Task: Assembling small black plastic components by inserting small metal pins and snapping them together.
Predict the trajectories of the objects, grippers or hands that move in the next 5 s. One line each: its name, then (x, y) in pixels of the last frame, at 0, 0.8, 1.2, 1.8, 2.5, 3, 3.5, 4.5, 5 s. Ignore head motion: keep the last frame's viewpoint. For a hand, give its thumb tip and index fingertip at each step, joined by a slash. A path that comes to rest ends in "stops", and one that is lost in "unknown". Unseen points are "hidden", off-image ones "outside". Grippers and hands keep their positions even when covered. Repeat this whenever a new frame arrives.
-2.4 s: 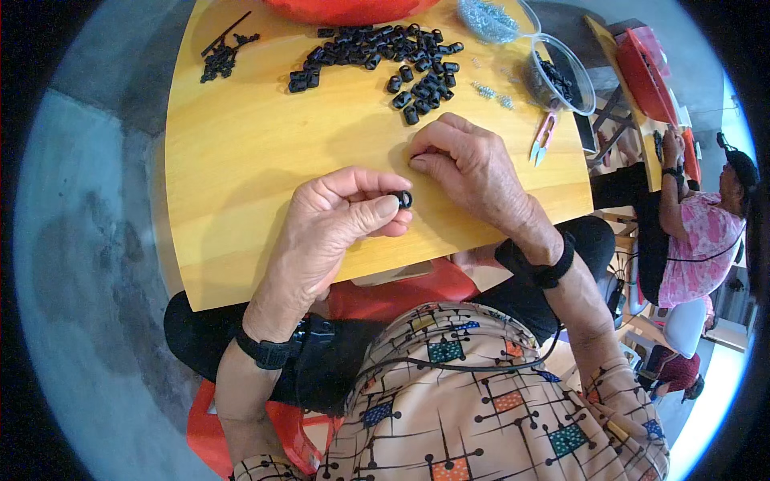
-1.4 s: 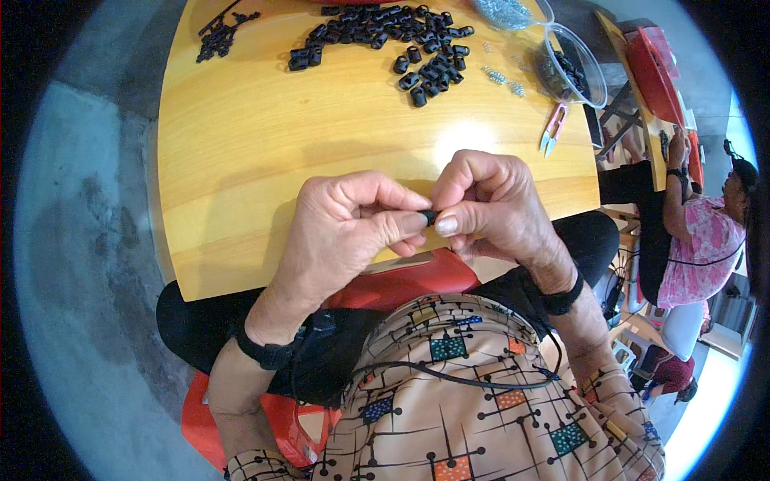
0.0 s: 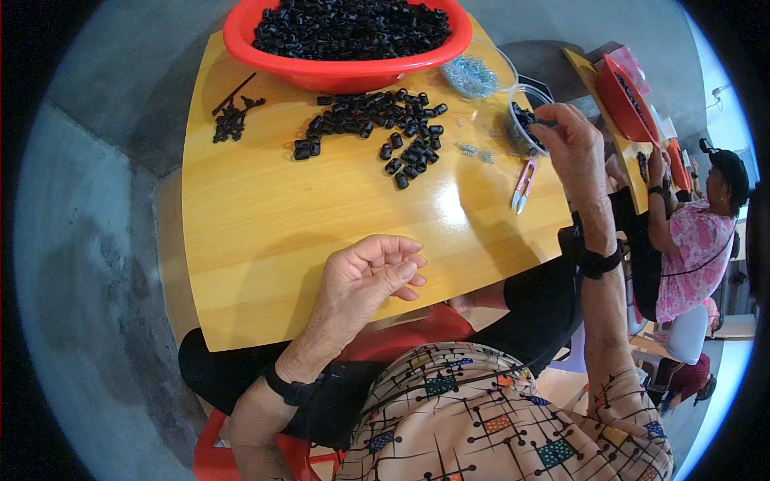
black plastic barrel: hidden hidden hidden hidden (408, 257) (410, 261) (393, 249) (407, 264) (405, 267)
left hand: (413, 262)/(418, 250) (406, 261)/(413, 252) (404, 262)/(410, 253) (400, 260)/(406, 251) (410, 258)/(412, 248) (404, 262)/(408, 251) (385, 250)/(393, 239) (401, 264)/(409, 258) (402, 267)/(409, 262)
right hand: (539, 127)/(543, 118) (386, 131)/(389, 124) (418, 222)/(419, 207) (461, 161)/(462, 152) (435, 271)/(434, 260) (462, 125)/(477, 122) (448, 173)/(451, 178) (420, 267)/(420, 256) (417, 264)/(421, 248)

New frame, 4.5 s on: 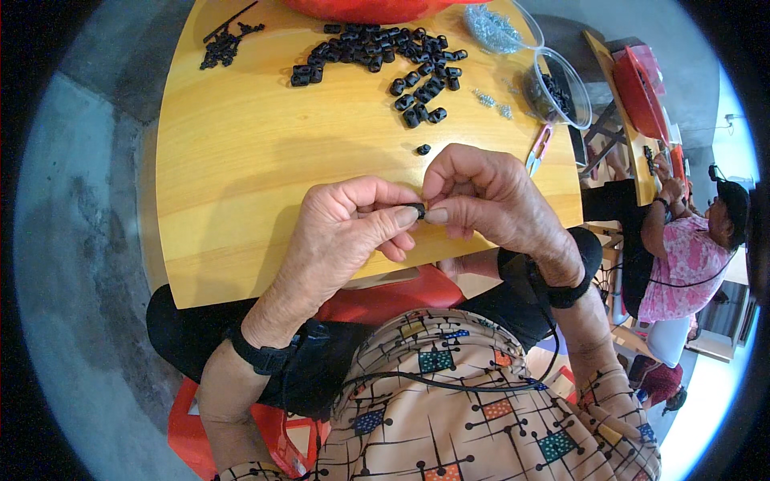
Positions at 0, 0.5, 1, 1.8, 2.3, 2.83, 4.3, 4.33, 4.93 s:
black plastic barrel: (415, 210) (411, 214) (414, 206) (415, 196) (415, 184) (420, 180) (413, 226) (413, 226) (463, 169)
small black plastic plunger: (423, 149) (423, 149) (423, 149) (423, 149) (423, 149) (466, 162) (418, 224) (418, 222) (478, 165)
small metal spring: (425, 208) (420, 211) (422, 205) (419, 192) (417, 184) (423, 180) hidden hidden hidden
left hand: (409, 209)/(417, 203) (409, 212)/(416, 208) (408, 206)/(414, 201) (416, 198)/(420, 195) (406, 184)/(413, 181) (411, 181)/(418, 175) (416, 226)/(414, 231) (415, 224)/(413, 229) (412, 203)/(416, 189)
right hand: (431, 215)/(431, 203) (426, 212)/(432, 194) (426, 209)/(435, 201) (419, 201)/(430, 189) (443, 148)/(446, 133) (465, 164)/(451, 152) (418, 236)/(424, 220) (418, 232)/(422, 215) (486, 172)/(486, 165)

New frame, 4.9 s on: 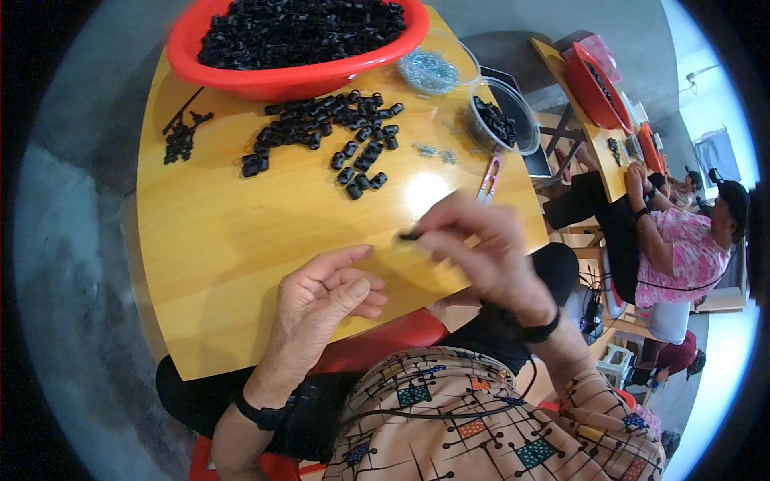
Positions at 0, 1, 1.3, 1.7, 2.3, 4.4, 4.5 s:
left hand: (365, 278)/(371, 259) (362, 281)/(377, 271) (367, 280)/(380, 270) (346, 267)/(357, 253) (333, 260)/(343, 247) (289, 226)/(289, 203) (287, 222)/(288, 200)
right hand: (430, 236)/(429, 228) (355, 117)/(353, 112) (341, 139)/(334, 134) (368, 126)/(364, 120) (344, 144)/(340, 136) (422, 163)/(429, 159) (421, 162)/(428, 159)

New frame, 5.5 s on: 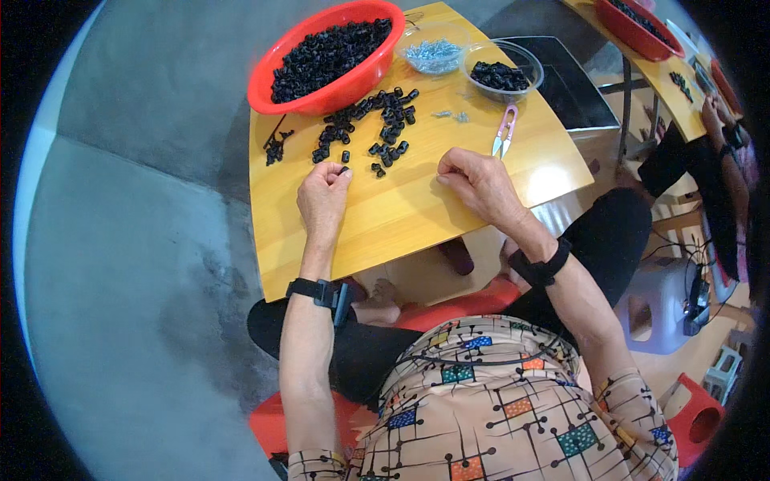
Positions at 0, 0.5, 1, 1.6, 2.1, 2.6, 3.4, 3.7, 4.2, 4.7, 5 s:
black plastic barrel: (344, 171) (360, 200) (402, 202) (413, 206) (430, 218) (428, 232) (411, 241) (391, 233) (358, 222) (365, 217) (377, 212)
small black plastic plunger: (380, 173) (380, 173) (380, 173) (380, 173) (380, 173) (380, 173) (380, 173) (380, 173) (378, 169) (403, 187) (405, 189)
small metal spring: hidden (439, 174) (431, 188) (423, 213) (433, 220) hidden hidden hidden (357, 222) (366, 217) (377, 212)
left hand: (348, 175)/(338, 172) (362, 204)/(357, 197) (391, 200)/(394, 193) (394, 205)/(396, 197) (415, 219)/(413, 205) (420, 231)/(414, 217) (404, 247)/(402, 241) (392, 258)/(389, 251) (354, 229)/(351, 217) (362, 222)/(360, 213) (373, 220)/(371, 208)
right hand: (448, 177)/(450, 172) (448, 178)/(446, 171) (442, 190)/(442, 183) (433, 218)/(429, 213) (444, 218)/(440, 215) (444, 236)/(443, 232) (423, 239)/(425, 230) (401, 264)/(402, 255) (382, 173)/(382, 165) (408, 190)/(410, 181) (421, 191)/(420, 184)

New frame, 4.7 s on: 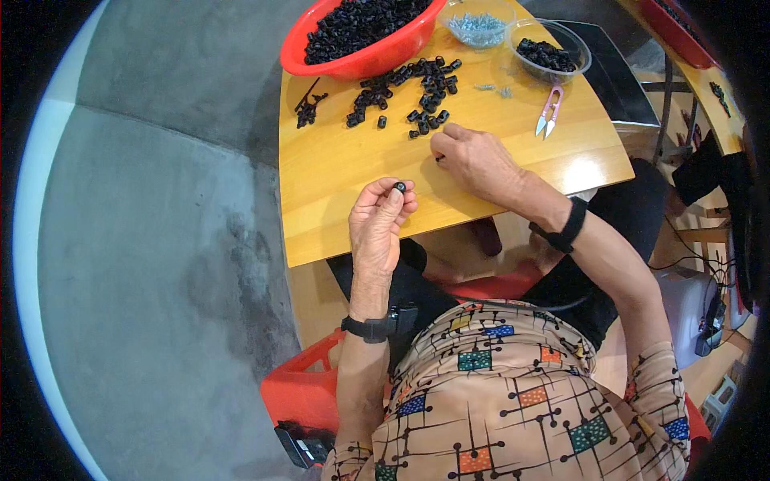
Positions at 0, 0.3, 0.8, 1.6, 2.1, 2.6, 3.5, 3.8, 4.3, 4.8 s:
black plastic barrel: (399, 186) (411, 183) (405, 176) (381, 178) (403, 180) (417, 189) (432, 198) (434, 201) (438, 209) (434, 196)
small black plastic plunger: (440, 159) (443, 161) (438, 175) (410, 180) (433, 170) (430, 186) (437, 199) (439, 201) (443, 210) (441, 194)
small metal spring: (399, 186) (412, 182) (406, 175) (381, 178) (403, 180) hidden hidden hidden hidden hidden
left hand: (396, 191)/(394, 181) (408, 190)/(406, 178) (403, 179)/(400, 169) (379, 185)/(375, 172) (402, 188)/(397, 174) (414, 193)/(410, 181) (427, 200)/(425, 192) (427, 203)/(428, 197) (433, 210)/(433, 204) (436, 198)/(435, 187)
right hand: (445, 162)/(448, 153) (459, 164)/(458, 157) (441, 170)/(441, 164) (419, 180)/(418, 172) (436, 177)/(438, 170) (438, 192)/(430, 186) (444, 206)/(447, 200) (446, 208)/(451, 203) (450, 214)/(456, 210) (449, 200)/(453, 195)

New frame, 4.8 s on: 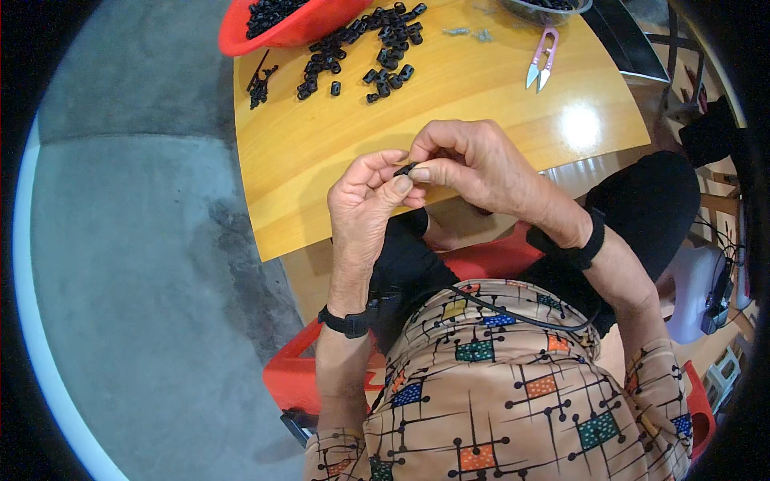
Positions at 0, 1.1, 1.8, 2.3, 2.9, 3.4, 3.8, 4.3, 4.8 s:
black plastic barrel: (402, 172) (421, 252) (449, 330) (460, 281) outside hidden hidden hidden hidden
small black plastic plunger: (410, 168) (432, 253) (454, 329) (533, 161) outside hidden hidden hidden hidden
small black plastic plunger: (372, 97) (372, 97) (372, 97) (372, 97) (372, 97) (372, 98) (389, 103) (414, 110) (414, 110)
black plastic barrel: hidden hidden hidden hidden hidden hidden (382, 110) (397, 97) (395, 90)
left hand: (406, 174)/(404, 159) (428, 257)/(423, 239) (451, 334)/(442, 322) (461, 290)/(458, 280) (351, 117)/(349, 107) (387, 105)/(371, 92) (388, 122)/(376, 110) (400, 107)/(393, 95) (396, 100)/(391, 89)
right hand: (419, 177)/(426, 169) (444, 255)/(437, 245) (460, 338)/(469, 323) (470, 284)/(475, 267) outside (497, 131)/(495, 119) (497, 147)/(500, 139) (516, 62)/(518, 52) (498, 66)/(487, 39)

